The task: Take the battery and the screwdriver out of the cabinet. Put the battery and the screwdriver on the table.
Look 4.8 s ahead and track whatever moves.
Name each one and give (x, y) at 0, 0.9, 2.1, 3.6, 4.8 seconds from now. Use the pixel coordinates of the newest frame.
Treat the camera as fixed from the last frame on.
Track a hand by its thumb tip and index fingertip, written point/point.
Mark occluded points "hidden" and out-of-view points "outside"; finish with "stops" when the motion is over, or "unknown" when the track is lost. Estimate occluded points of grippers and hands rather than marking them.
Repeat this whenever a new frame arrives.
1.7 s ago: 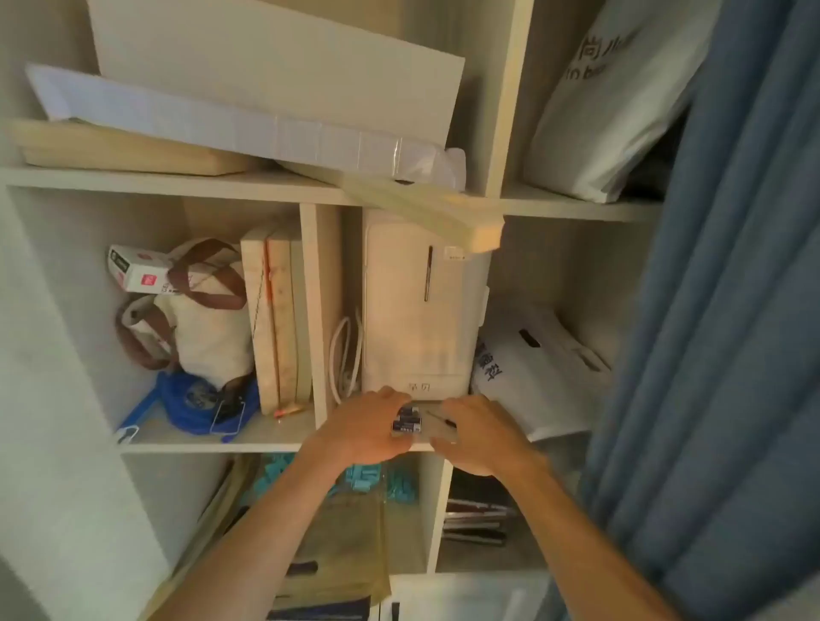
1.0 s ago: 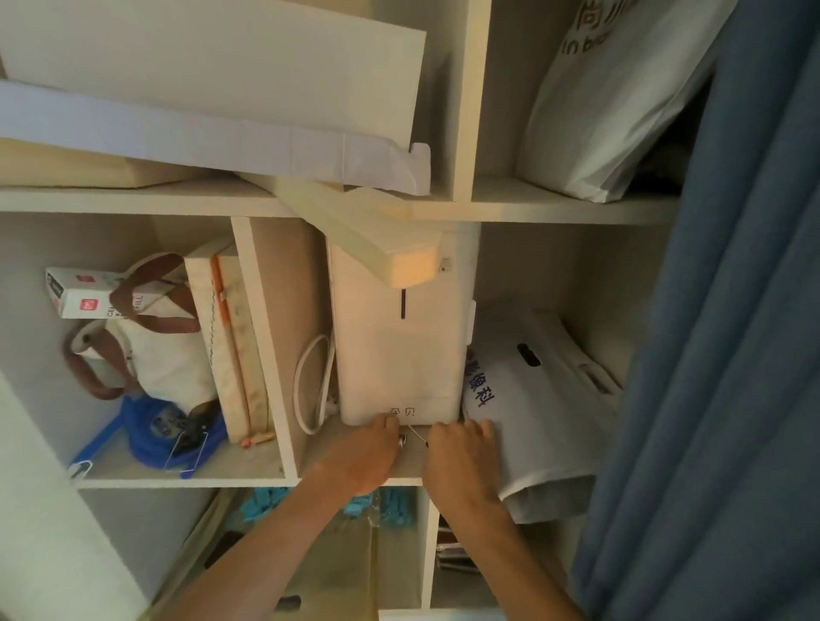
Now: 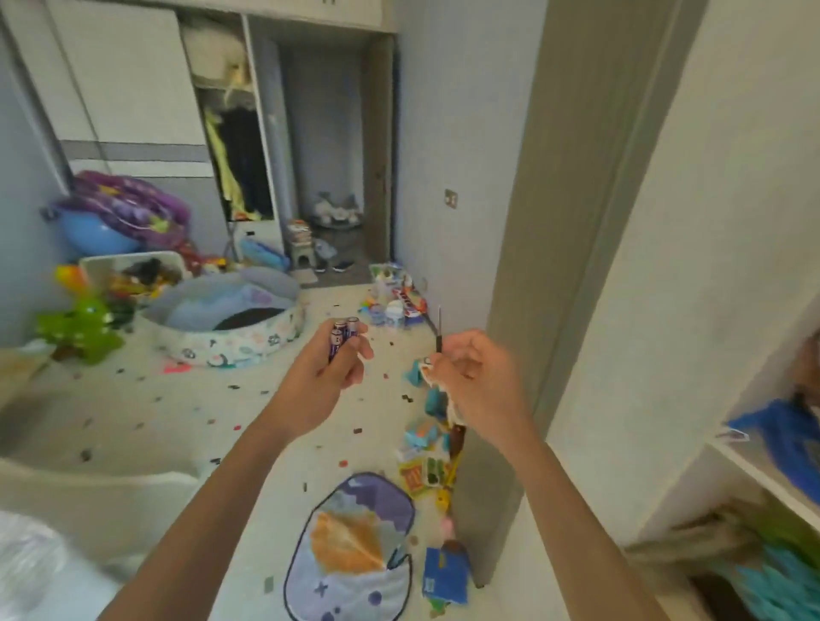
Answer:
purple AA battery: (336, 339) (171, 229) (22, 191) hidden outside
purple AA battery: (343, 335) (176, 226) (23, 189) hidden outside
purple AA battery: (352, 332) (180, 222) (25, 186) hidden outside
small black screwdriver: (439, 337) (216, 232) (42, 190) (7, 336) (22, 335)
left hand: (350, 338)/(364, 335) (180, 233)/(189, 232) (25, 194)/(28, 191) outside outside
right hand: (434, 358)/(440, 353) (220, 240)/(221, 237) (50, 196)/(50, 194) (10, 338)/(10, 336) (27, 338)/(26, 335)

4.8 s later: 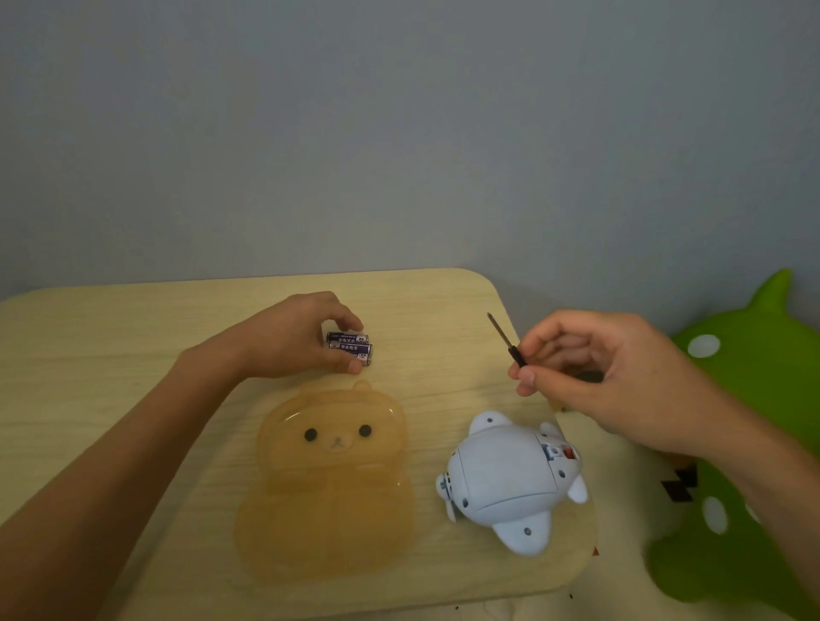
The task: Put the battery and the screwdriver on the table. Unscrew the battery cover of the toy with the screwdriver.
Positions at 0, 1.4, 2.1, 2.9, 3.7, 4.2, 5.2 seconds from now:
purple AA battery: (350, 355) (353, 373) stops
small black screwdriver: (514, 351) (600, 446) (607, 459) (599, 461) (542, 381) (537, 389) hidden
white toy airplane: (510, 479) (509, 478) (503, 474) (497, 466) (498, 465) (493, 465) (500, 483)
left hand: (362, 367)/(363, 331) (537, 539)/(536, 429) (527, 531)/(527, 428) (513, 519)/(521, 418) (516, 523)/(523, 417) (516, 528)/(523, 423) (540, 513)/(556, 465)
right hand: (517, 376)/(521, 364) (619, 417)/(604, 431) (623, 428)/(579, 371) (630, 454)/(598, 452) (551, 381)/(539, 374) (517, 411)/(503, 389) (533, 508)/(536, 460)

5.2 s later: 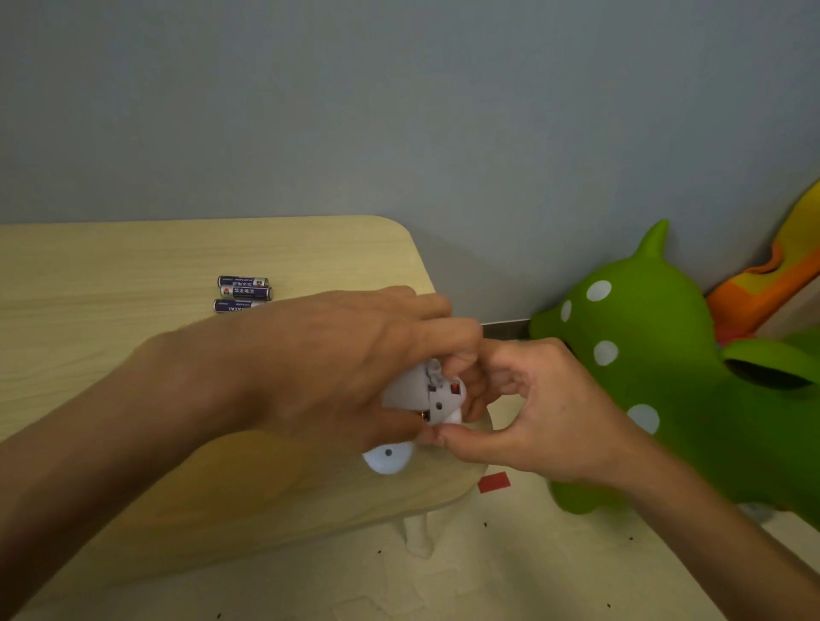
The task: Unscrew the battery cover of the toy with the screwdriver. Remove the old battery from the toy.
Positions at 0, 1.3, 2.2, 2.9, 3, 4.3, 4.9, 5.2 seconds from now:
white toy airplane: (400, 407) (397, 405) (396, 412) stops
white battery cover: (405, 388) hidden (341, 306) stops
orange AA battery: hidden (390, 379) (376, 340) hidden hidden (227, 461) stops
orange AA battery: hidden (393, 404) (393, 404) (393, 404) (393, 404) (323, 390) hidden hidden
left hand: (436, 429)/(450, 378) (411, 381)/(423, 370) (386, 357)/(387, 334) (330, 423)/(349, 390) (377, 436)/(394, 393) (322, 407)/(335, 387) (319, 436)/(336, 406) (417, 464)/(429, 425)
right hand: (431, 428)/(434, 379) (434, 428)/(430, 377) (438, 436)/(426, 374) (437, 440)/(420, 372) (438, 442)/(422, 369) (431, 442)/(416, 373) (432, 441)/(415, 375) (430, 442)/(415, 368)

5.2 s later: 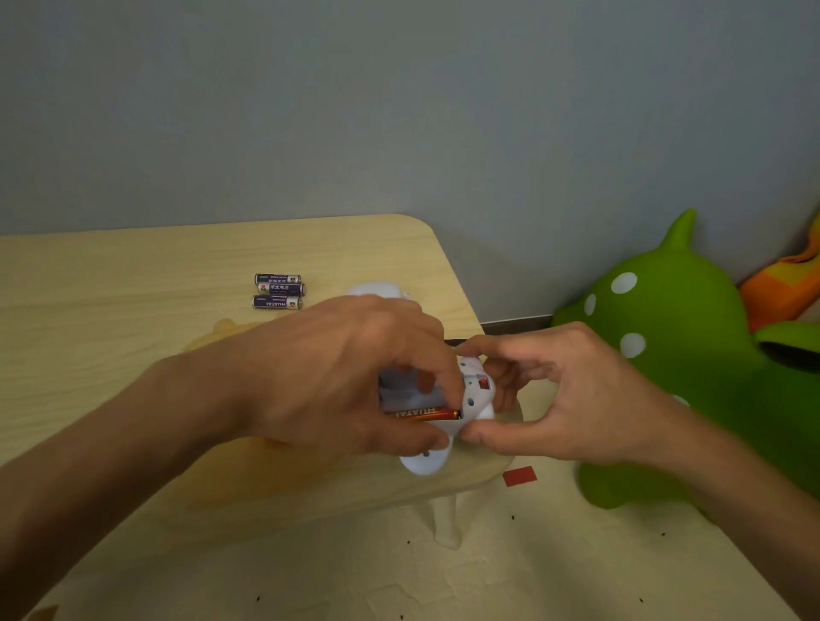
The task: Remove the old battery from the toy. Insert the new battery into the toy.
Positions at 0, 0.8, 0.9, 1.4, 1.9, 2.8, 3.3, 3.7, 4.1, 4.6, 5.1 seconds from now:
purple AA battery: (277, 302) (277, 302) (277, 302) (277, 302) (280, 303) (420, 362) (415, 377) stops
purple AA battery: (281, 291) (281, 291) (281, 291) (281, 291) (281, 291) (281, 291) (281, 291) (282, 287) (283, 284) (294, 261) (293, 262)
orange AA battery: (424, 415) (408, 389) (363, 387) (294, 422) (290, 413) stops
left hand: (452, 441)/(461, 407) (420, 394)/(426, 368) (379, 392)/(384, 363) (316, 458)/(314, 429) (281, 301)/(290, 289) (423, 372)/(451, 354) (425, 376)/(443, 377) (355, 293)/(370, 291) (274, 292)/(277, 280) (295, 270)/(304, 245) (298, 260)/(302, 253)

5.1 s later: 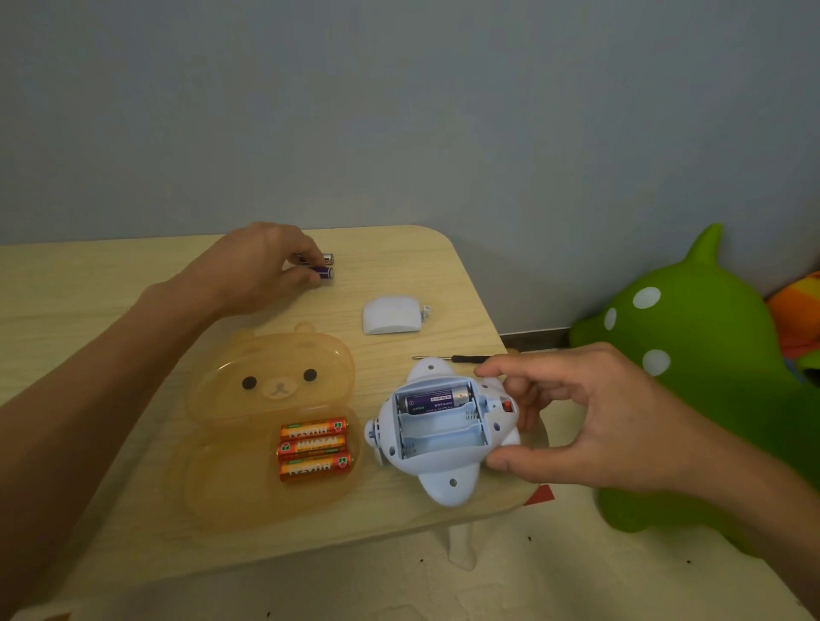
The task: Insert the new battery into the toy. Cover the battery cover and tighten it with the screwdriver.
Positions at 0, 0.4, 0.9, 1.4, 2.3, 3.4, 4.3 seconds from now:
purple AA battery: (313, 273) (418, 406) (436, 421) (433, 422) (442, 420) stops
purple AA battery: (314, 260) (314, 260) (314, 260) (314, 260) (303, 275) (444, 442) (446, 443)
left hand: (317, 272)/(322, 264) (430, 420)/(447, 403) (426, 419)/(438, 355) (429, 421)/(419, 382) (311, 275)/(310, 268) (470, 459)/(468, 457) (409, 330)/(412, 268)

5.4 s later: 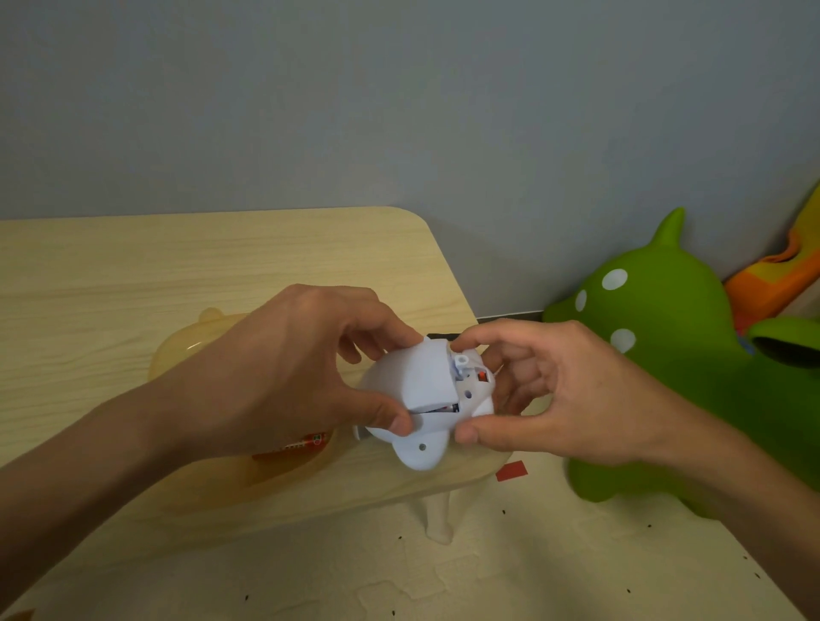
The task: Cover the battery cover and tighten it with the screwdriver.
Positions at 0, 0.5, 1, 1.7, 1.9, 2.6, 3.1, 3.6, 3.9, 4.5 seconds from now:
small black screwdriver: (437, 335) (437, 335) (437, 335) (502, 318) (518, 338) (494, 346) (495, 356) (497, 355) (499, 355) (507, 355)
white toy airplane: (423, 398) (420, 400) (420, 400) (405, 372) (392, 354) (399, 355) stops
white battery cover: (414, 378) (415, 389) (406, 355) stops
left hand: (422, 435)/(427, 349) (420, 437)/(426, 357) (423, 445)/(432, 350) (416, 422)/(422, 323) (406, 394)/(407, 307) (408, 392)/(417, 311) (408, 393)/(414, 312) (411, 394)/(418, 309) stops
right hand: (451, 432)/(445, 347) (465, 386)/(453, 363) (484, 321)/(479, 291) (553, 310)/(554, 303) (576, 332)/(566, 312) (541, 343)/(530, 331) (519, 362)/(502, 345) (509, 346)/(548, 369) (515, 355)/(525, 350) (508, 348)/(543, 367)

